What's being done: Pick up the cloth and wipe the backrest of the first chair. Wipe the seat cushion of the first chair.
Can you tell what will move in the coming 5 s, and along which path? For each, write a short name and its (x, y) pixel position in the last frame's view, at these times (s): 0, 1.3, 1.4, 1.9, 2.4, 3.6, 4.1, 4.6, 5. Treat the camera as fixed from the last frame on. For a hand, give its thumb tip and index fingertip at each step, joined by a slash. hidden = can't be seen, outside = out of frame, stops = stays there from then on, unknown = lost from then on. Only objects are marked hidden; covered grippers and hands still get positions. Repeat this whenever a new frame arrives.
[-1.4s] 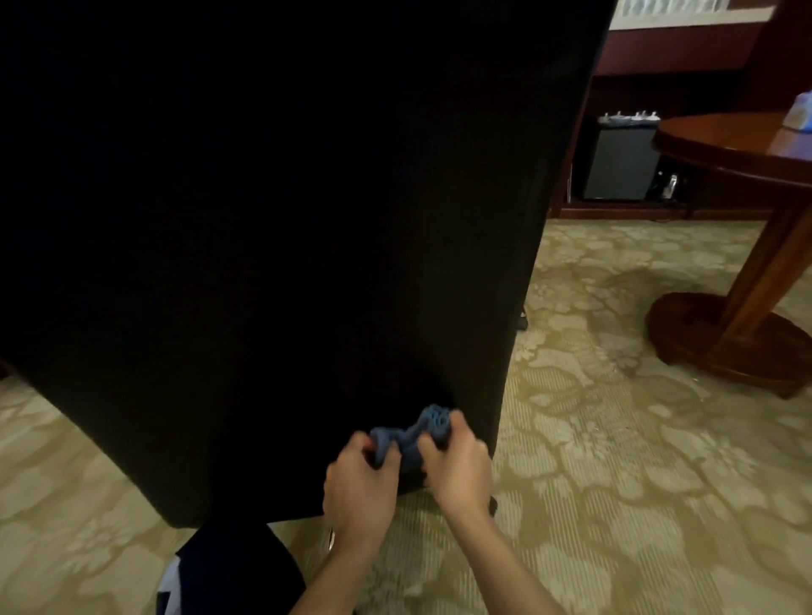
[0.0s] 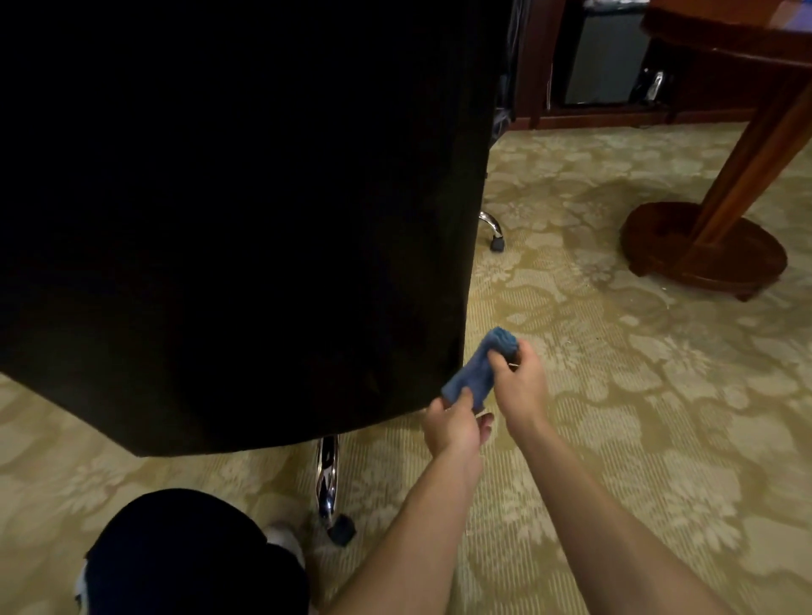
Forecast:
blue cloth: (480, 368) (297, 481) (288, 472) (243, 453) (284, 423) (221, 422) (281, 420) (223, 408) (293, 423)
black swivel chair with chalk marks: (254, 228) (284, 309) (280, 311) (263, 315) (264, 315) (276, 309) (271, 316) (274, 314) (268, 318)
left hand: (468, 390)/(465, 391) (276, 500)/(284, 498) (270, 492)/(272, 486) (221, 465)/(218, 467) (257, 430)/(254, 434) (190, 427)/(185, 425) (251, 421)/(244, 415) (200, 409)/(193, 418) (270, 416)/(270, 420)
right hand: (494, 352)/(491, 346) (315, 463)/(315, 456) (306, 455)/(307, 450) (259, 445)/(265, 447) (307, 417)/(305, 417) (242, 422)/(242, 421) (296, 426)/(297, 427) (237, 417)/(237, 419) (305, 437)/(302, 438)

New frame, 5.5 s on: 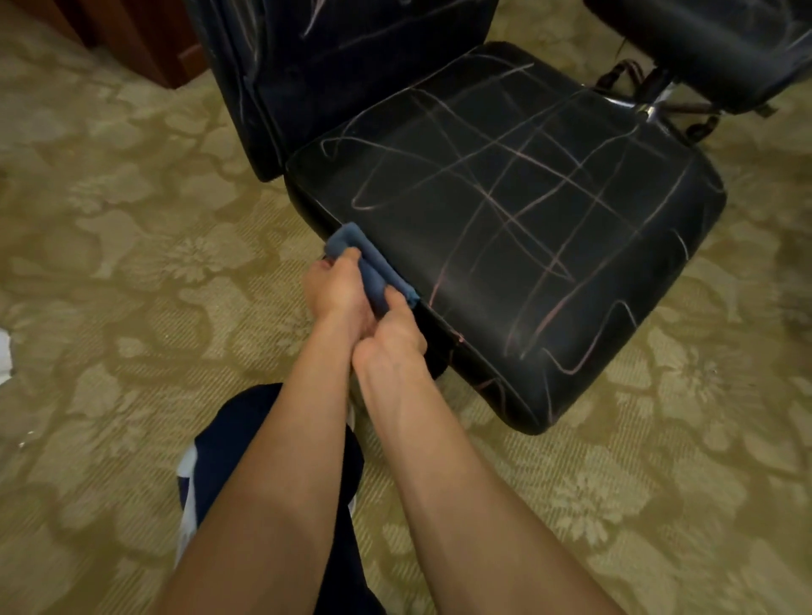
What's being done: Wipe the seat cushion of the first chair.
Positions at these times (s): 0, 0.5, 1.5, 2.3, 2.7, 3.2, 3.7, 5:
blue cloth: (373, 268) (459, 347) (481, 347) (501, 403) (465, 386) (370, 360) (401, 384) (478, 335)
black swivel chair with chalk marks: (463, 184) (477, 194) (475, 182) (504, 188) (521, 181) (529, 192) (509, 177) (520, 159)
left hand: (351, 251)/(354, 257) (430, 322)/(427, 323) (452, 318)/(446, 328) (468, 370)/(462, 378) (438, 361)/(436, 371) (335, 344)/(340, 346) (366, 383)/(372, 383) (447, 324)/(447, 331)
right hand: (379, 284)/(368, 287) (468, 375)/(459, 370) (492, 373)/(478, 367) (517, 432)/(505, 432) (472, 408)/(466, 402) (394, 372)/(399, 376) (428, 383)/(429, 387) (505, 342)/(501, 347)

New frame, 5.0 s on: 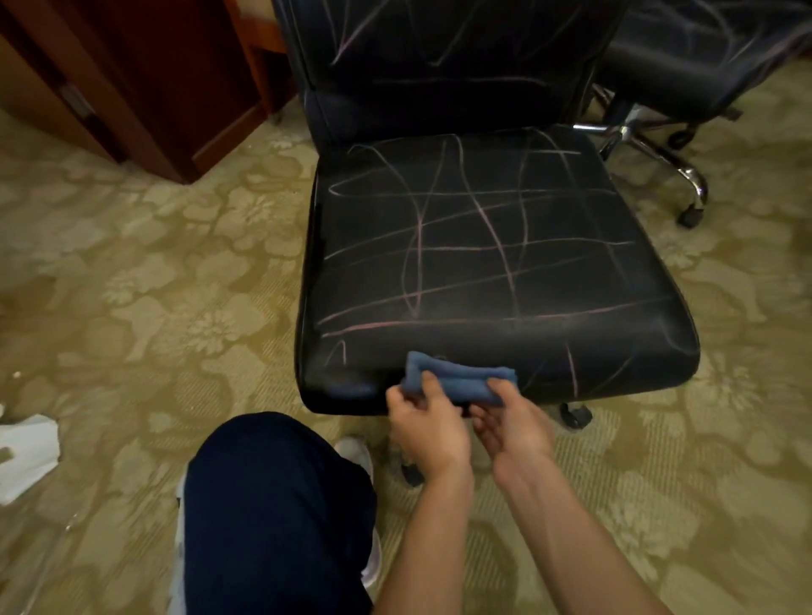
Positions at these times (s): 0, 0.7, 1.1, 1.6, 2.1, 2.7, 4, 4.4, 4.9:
blue cloth: (459, 380) (414, 366) (419, 357) (525, 379) (449, 384) (557, 404) (594, 428) (505, 444) (465, 447)
black swivel chair with chalk marks: (469, 216) (483, 225) (481, 227) (472, 217) (475, 226) (489, 228) (479, 218) (514, 226) (517, 247)
left hand: (427, 374)/(428, 380) (382, 353)/(381, 356) (381, 346)/(385, 355) (487, 368)/(485, 383) (412, 382)/(415, 395) (519, 392)/(516, 397) (557, 411)/(554, 438) (478, 413)/(476, 435) (433, 434)/(437, 455)
right hand: (487, 383)/(484, 389) (444, 372)/(441, 381) (446, 365)/(443, 373) (554, 388)/(550, 390) (479, 386)/(473, 390) (589, 406)/(590, 403) (626, 431)/(620, 430) (525, 459)/(525, 465) (494, 449)/(487, 451)

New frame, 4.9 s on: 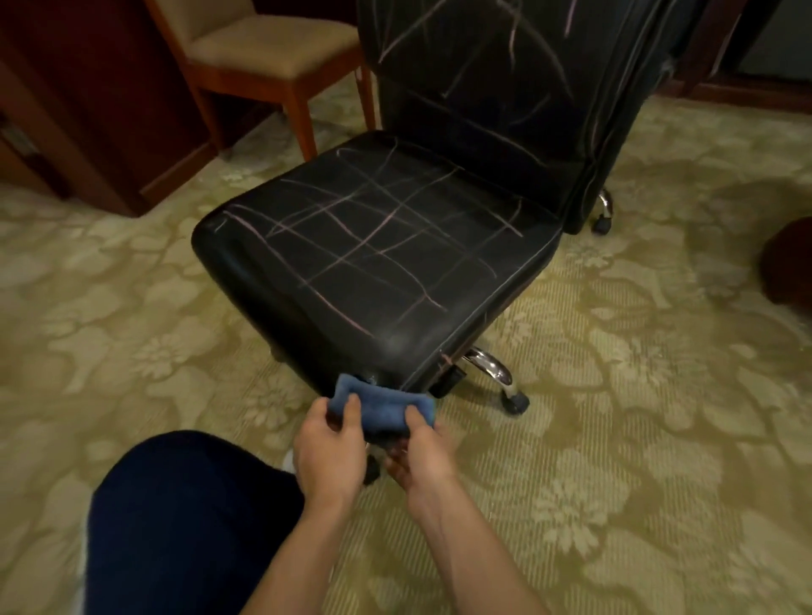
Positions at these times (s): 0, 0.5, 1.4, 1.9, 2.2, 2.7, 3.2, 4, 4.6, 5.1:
blue cloth: (383, 407) (381, 400) (335, 395) (365, 363) (327, 353) (341, 352) (392, 351) (376, 346) (496, 331) (408, 338)
black swivel chair with chalk marks: (412, 228) (411, 226) (404, 234) (388, 227) (397, 228) (392, 231) (399, 229) (393, 227) (396, 238) (395, 231)
left hand: (351, 394)/(355, 414) (359, 393)/(350, 414) (308, 403)/(313, 401) (332, 371)/(343, 376) (295, 357)/(301, 360) (313, 356)/(319, 359) (361, 346)/(361, 352) (343, 344)/(340, 348) (470, 338)/(478, 344) (378, 339)/(389, 346)
right hand: (412, 410)/(406, 413) (400, 407)/(392, 403) (367, 381)/(367, 382) (391, 356)/(391, 356) (358, 348)/(359, 352) (367, 345)/(372, 345) (420, 352)/(420, 353) (402, 351)/(403, 348) (519, 321)/(528, 326) (437, 329)/(447, 341)

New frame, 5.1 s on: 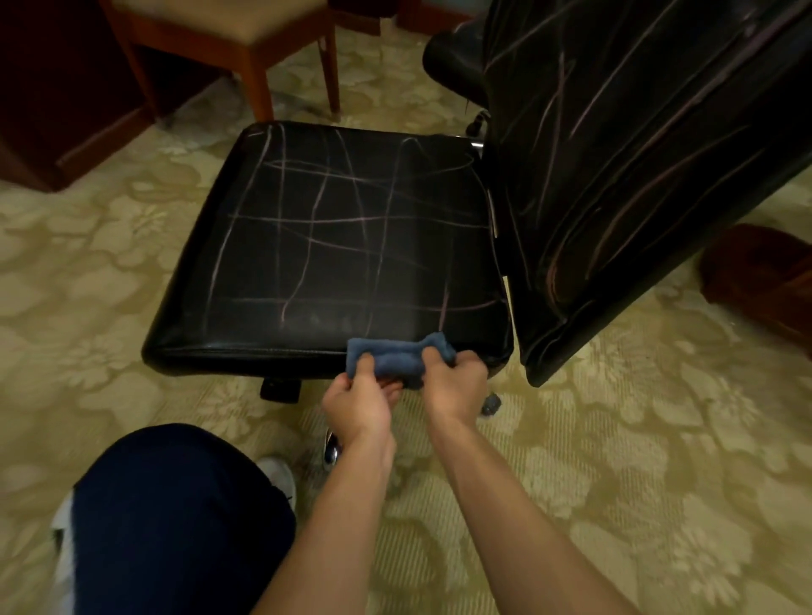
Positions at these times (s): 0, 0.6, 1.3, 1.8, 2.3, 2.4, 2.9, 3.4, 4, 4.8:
blue cloth: (398, 356) (386, 355) (455, 342) (290, 391) (327, 387) (335, 391) (321, 405) (292, 407) stops
black swivel chair with chalk marks: (387, 241) (398, 245) (402, 242) (401, 237) (403, 237) (403, 237) (404, 224) stops
left hand: (366, 359)/(379, 367) (355, 360)/(364, 366) (423, 345)/(431, 352) (241, 398)/(252, 416) (289, 400)/(291, 412) (294, 408)/(291, 421) (279, 414)/(278, 437) (251, 423)/(257, 421) (296, 425)/(282, 449) (297, 409)/(286, 350)
right hand: (429, 347)/(437, 358) (413, 341)/(418, 353) (481, 331)/(479, 343) (324, 370)/(331, 383) (356, 361)/(364, 373) (363, 364)/(370, 376) (337, 392)/(365, 377) (314, 368)/(322, 356) (298, 376)/(300, 329) (301, 419)/(260, 343)

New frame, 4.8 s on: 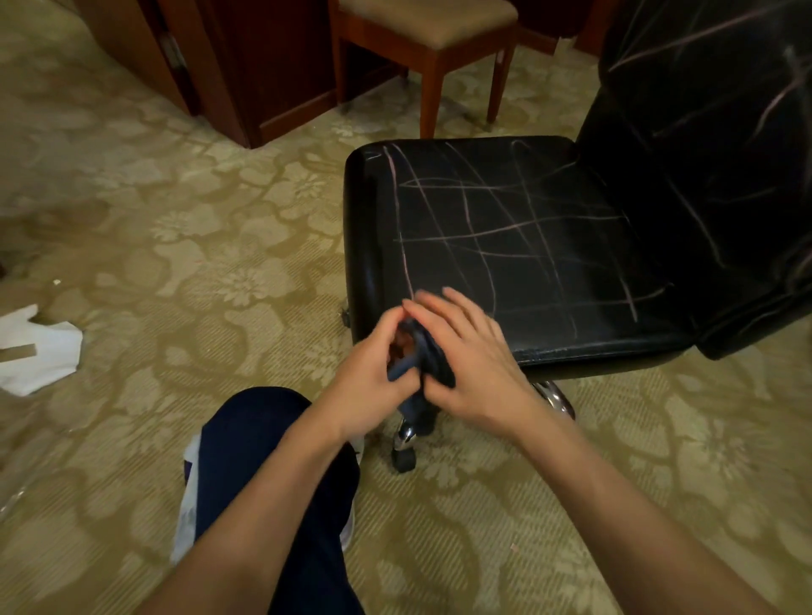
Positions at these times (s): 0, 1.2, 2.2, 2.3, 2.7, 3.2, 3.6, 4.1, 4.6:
blue cloth: (417, 368) (424, 366) (404, 297) (404, 299) (416, 302) (423, 315) (423, 316) (423, 321) (416, 309)
left hand: (421, 370)/(426, 317) (410, 352)/(397, 342) (390, 263)/(375, 241) (391, 282)/(359, 257) (406, 305)/(405, 281) (402, 314)/(401, 297) (405, 311)/(406, 292) (407, 327)/(406, 302) (399, 322)/(396, 306)
right hand: (422, 380)/(408, 304) (433, 346)/(444, 329) (424, 276)/(429, 253) (427, 284)/(436, 261) (437, 305)/(432, 275) (451, 319)/(449, 302) (443, 308)/(434, 286) (450, 330)/(450, 315) (440, 306)/(443, 303)

